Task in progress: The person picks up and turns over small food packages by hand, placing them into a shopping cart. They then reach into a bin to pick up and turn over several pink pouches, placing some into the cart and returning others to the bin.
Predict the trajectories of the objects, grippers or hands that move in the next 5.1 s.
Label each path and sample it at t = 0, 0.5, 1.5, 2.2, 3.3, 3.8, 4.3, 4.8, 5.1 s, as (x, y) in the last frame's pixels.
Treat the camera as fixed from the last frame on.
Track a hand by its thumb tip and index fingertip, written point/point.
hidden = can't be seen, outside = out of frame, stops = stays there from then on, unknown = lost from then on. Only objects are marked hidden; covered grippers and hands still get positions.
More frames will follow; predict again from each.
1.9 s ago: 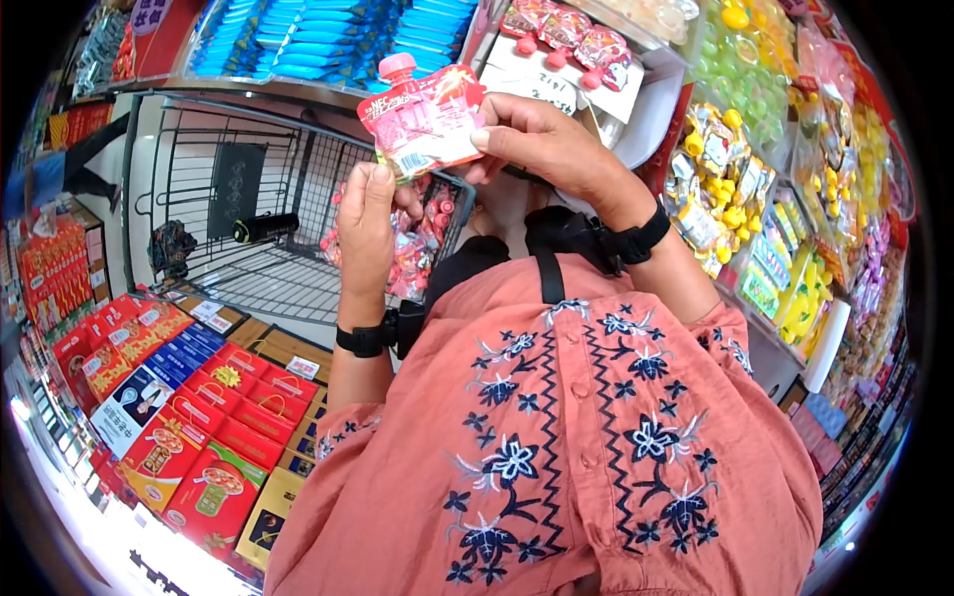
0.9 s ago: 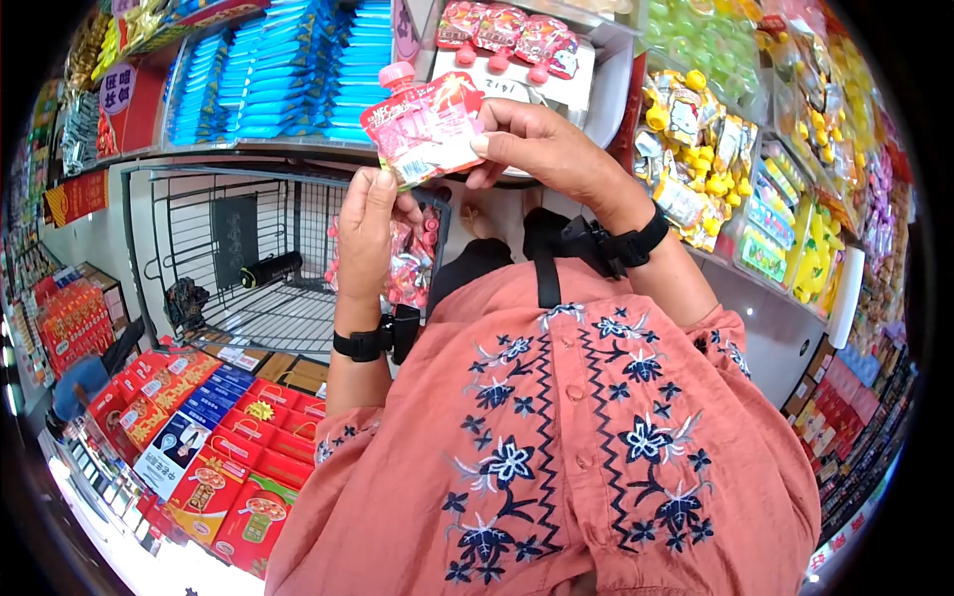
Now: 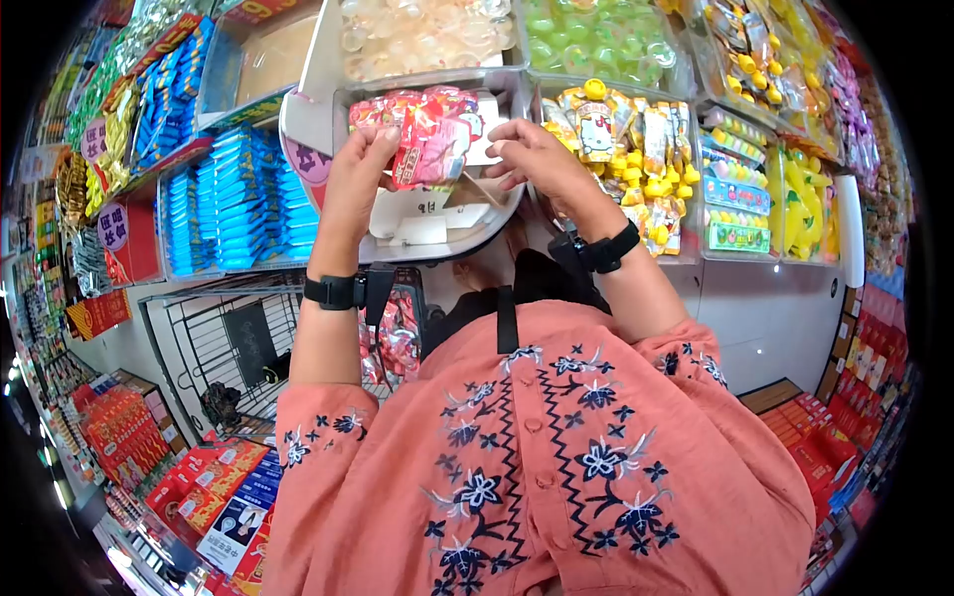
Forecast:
pink Hello Kitty spout pouch: (428, 150) (490, 113) (487, 115) stops
pink Hello Kitty spout pouch: hidden hidden hidden hidden hidden (386, 351) (344, 294) (419, 206) (432, 204)
left hand: (394, 131)/(399, 134) (478, 129)/(477, 104) (467, 133)/(459, 109) (332, 198)/(332, 188) (400, 353)/(392, 346) (390, 355)/(378, 353) (323, 319)/(329, 302) (405, 226)/(404, 213) (400, 200)/(393, 192)
right hand: (495, 145)/(488, 145) (491, 110)/(475, 114) (485, 133)/(471, 142) (450, 139)/(443, 151) (349, 273)/(356, 281) (365, 264)/(371, 271) (395, 207)/(395, 214) (431, 161)/(408, 161) (431, 154)/(409, 168)

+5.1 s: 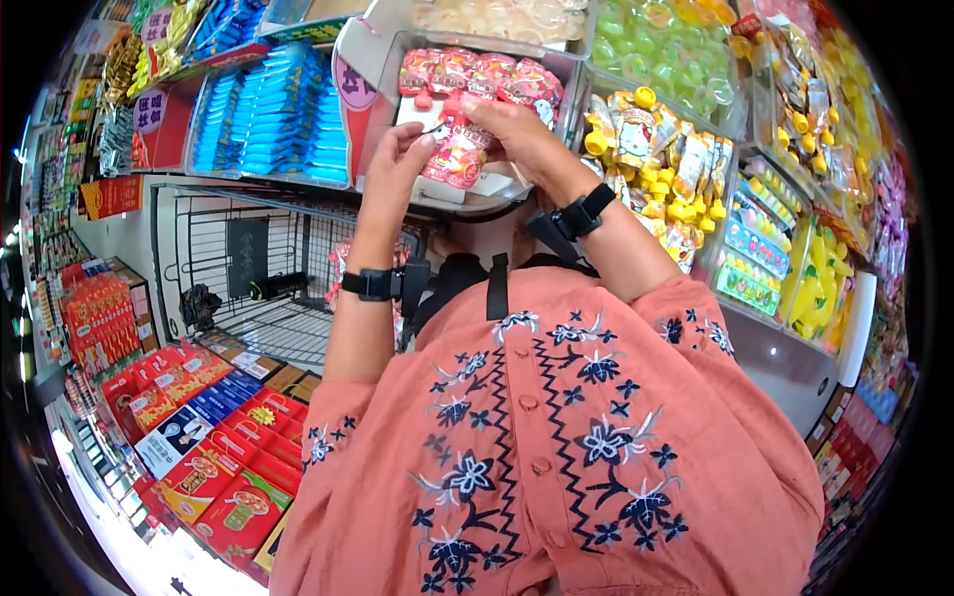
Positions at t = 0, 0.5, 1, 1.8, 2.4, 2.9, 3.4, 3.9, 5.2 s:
pink Hello Kitty spout pouch: (456, 150) (451, 149) (469, 170) (484, 175) stops
pink Hello Kitty spout pouch: hidden hidden hidden hidden hidden hidden hidden (369, 272) (314, 264)
left hand: (427, 138)/(423, 132) (417, 126)/(431, 134) (441, 154)/(444, 164) (446, 166)/(440, 167) (466, 144)/(463, 130) (342, 208)/(343, 200) (369, 288)/(365, 285) (369, 274)/(362, 275) (284, 262)/(289, 255)
right hand: (469, 99)/(445, 109) (468, 117)/(465, 127) (486, 146)/(486, 152) (496, 151)/(496, 149) (494, 149)/(491, 148) (481, 137)/(478, 137) (360, 188)/(363, 196) (349, 234)/(353, 238) (335, 228)/(341, 223)

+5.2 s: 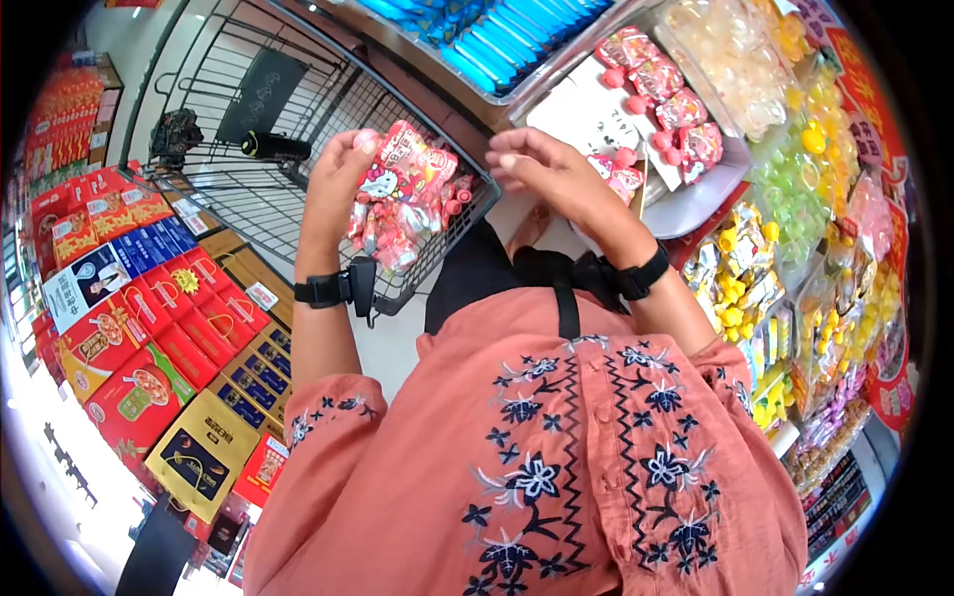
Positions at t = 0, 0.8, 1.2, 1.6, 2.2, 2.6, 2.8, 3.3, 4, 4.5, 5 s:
pink Hello Kitty spout pouch: (407, 167) (566, 139) (581, 112) (583, 153) (578, 152) (576, 153) (573, 153) (587, 170) (578, 166) stops
left hand: (372, 144)/(374, 136) (588, 103)/(578, 100) (600, 84)/(593, 81) (603, 128)/(594, 126) (598, 129)/(593, 131) (593, 132)/(588, 132) (590, 132)/(583, 126) (611, 152)/(619, 130) (343, 185)/(346, 186) (353, 208)/(342, 205) (370, 190)/(357, 189)
right hand: (505, 158)/(493, 149) (626, 164)/(597, 149) (685, 155)/(668, 148) (652, 176)/(645, 171) (650, 181)/(649, 174) (642, 170)/(642, 157) (636, 162)/(640, 156) (633, 160)/(639, 158) (516, 190)/(511, 182) (461, 190)/(462, 189) (463, 192)/(465, 191)

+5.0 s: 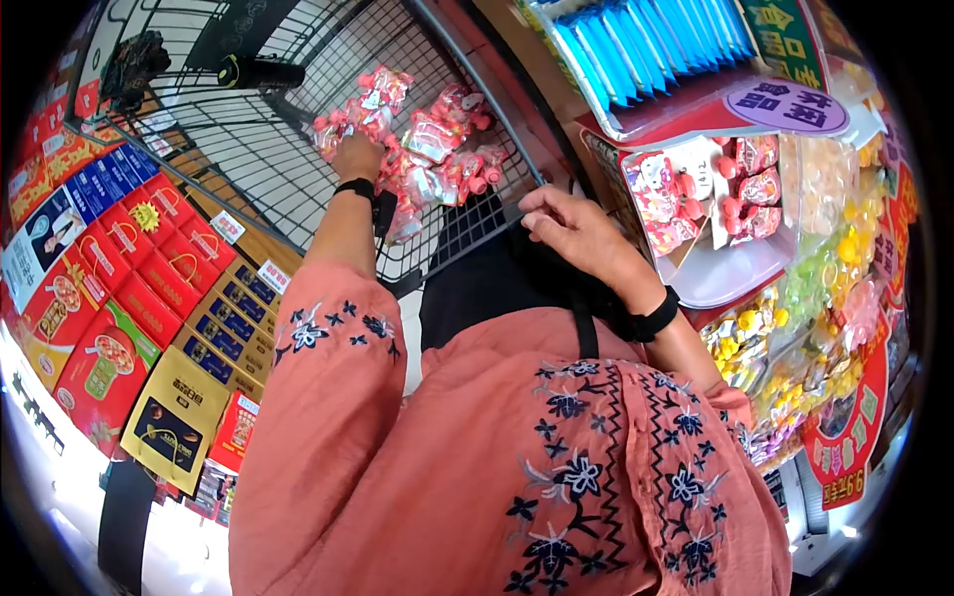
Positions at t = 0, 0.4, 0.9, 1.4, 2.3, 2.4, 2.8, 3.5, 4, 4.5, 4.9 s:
pink Hello Kitty spout pouch: (362, 125) (397, 117) (643, 267) (718, 274) (738, 286) (734, 279) (721, 262) (699, 253) (763, 241) (676, 178) (650, 168)
left hand: (378, 144)/(361, 139) (388, 155)/(378, 140) (651, 294)/(655, 274) (769, 304)/(748, 290) (763, 292)/(747, 276) (757, 276)/(739, 262) (738, 271)/(712, 253) (691, 274)/(675, 259) (736, 266)/(717, 232) (692, 224)/(672, 197) (670, 209)/(651, 188)
right hand: (530, 221)/(528, 214) (553, 228)/(545, 205) (701, 274)/(662, 239) (774, 263)/(754, 232) (781, 316)/(756, 285) (773, 323)/(753, 283) (762, 298)/(738, 259) (754, 278)/(739, 252) (794, 267)/(785, 247) (711, 193)/(706, 187) (681, 182)/(676, 173)

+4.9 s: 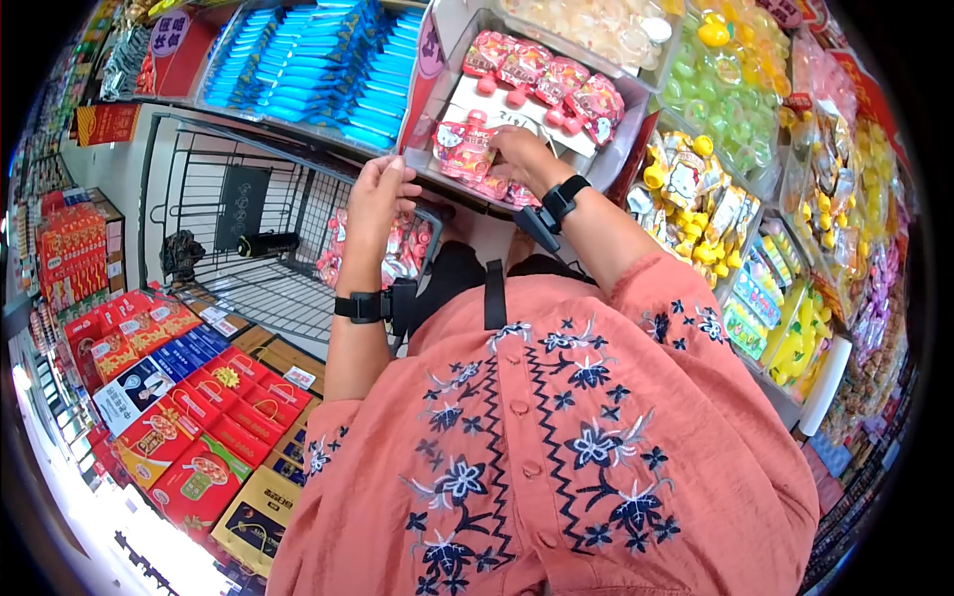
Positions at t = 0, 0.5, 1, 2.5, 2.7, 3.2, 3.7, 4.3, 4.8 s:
left hand: (398, 160)/(404, 161) (405, 164)/(408, 165) (406, 173)/(410, 173) (398, 184)/(402, 186) (400, 184)/(403, 186) (361, 210)/(368, 211) (346, 270)/(352, 274) (352, 279)/(340, 281) (353, 276)/(348, 285)
right hand: (487, 138)/(483, 137) (488, 147)/(485, 142) (487, 149)/(485, 147) (483, 133)/(497, 131) (481, 131)/(494, 125) (499, 98)/(504, 102) (391, 215)/(392, 216) (391, 233)/(397, 237) (399, 239)/(407, 241)

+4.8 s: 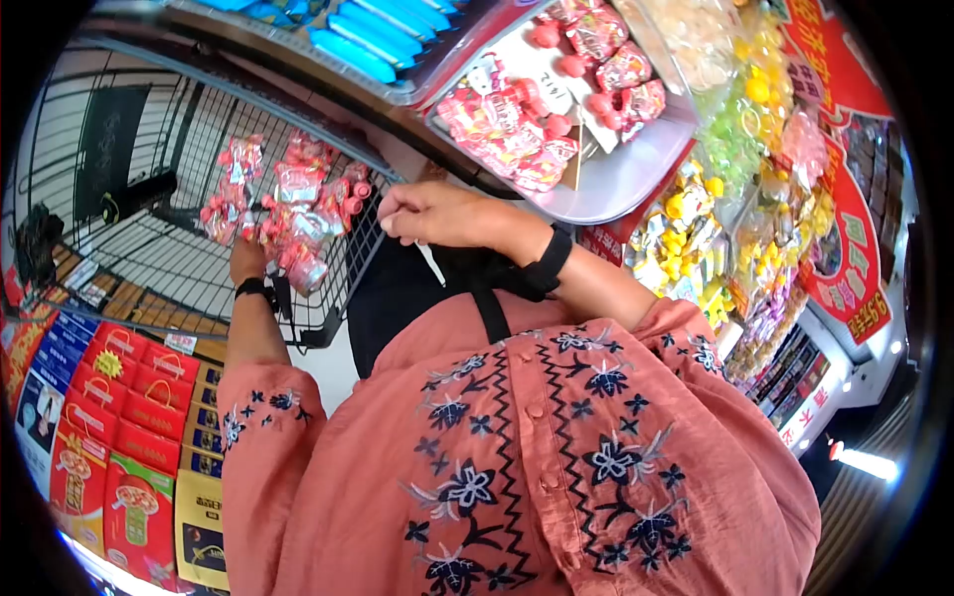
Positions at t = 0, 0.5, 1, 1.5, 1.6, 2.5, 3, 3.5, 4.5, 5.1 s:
pink Hello Kitty spout pouch: (238, 223) (233, 252) (491, 228) (634, 201) (637, 207) (648, 203) (651, 208) (666, 189) (659, 184) (692, 222)
left hand: (255, 233)/(247, 244) (213, 266)/(217, 246) (440, 219)/(454, 201) (641, 182)/(588, 161) (651, 186)/(606, 166) (628, 161)/(615, 162) (632, 168)/(612, 165) (664, 183)/(617, 159) (674, 171)/(665, 150) (726, 215)/(711, 185)
right hand: (384, 227)/(386, 224) (407, 231)/(389, 197) (521, 253)/(520, 165) (648, 223)/(602, 229) (647, 225)/(603, 234) (679, 221)/(664, 224) (683, 224)/(678, 226) (665, 230)/(672, 228) (677, 194)/(670, 166) (694, 211)/(659, 201)

